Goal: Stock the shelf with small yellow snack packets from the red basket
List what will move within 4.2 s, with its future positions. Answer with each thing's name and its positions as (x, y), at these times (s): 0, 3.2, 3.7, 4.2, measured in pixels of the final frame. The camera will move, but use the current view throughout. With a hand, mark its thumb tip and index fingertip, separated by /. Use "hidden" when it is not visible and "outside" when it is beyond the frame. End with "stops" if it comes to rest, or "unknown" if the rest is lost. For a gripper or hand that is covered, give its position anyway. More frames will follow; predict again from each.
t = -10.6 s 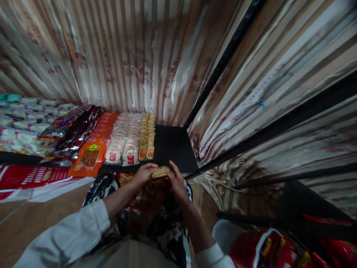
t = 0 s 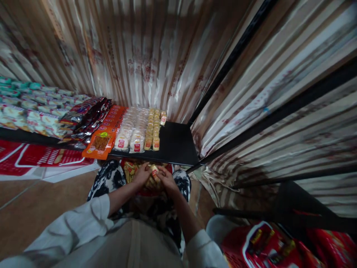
small yellow snack packet: (155, 172) (164, 122) stops
left hand: (150, 170)/(150, 164) (167, 123)/(166, 121) unknown

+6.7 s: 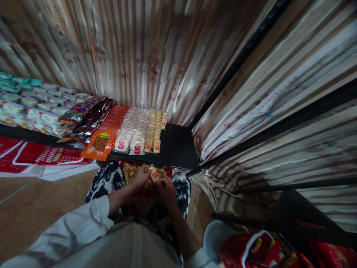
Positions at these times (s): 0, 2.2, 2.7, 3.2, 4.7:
small yellow snack packet: (155, 175) (164, 126) stops
right hand: (159, 180)/(158, 183) (162, 133)/(159, 128) (169, 135)/(168, 131) (169, 154)/(165, 150) (156, 179)/(154, 176)

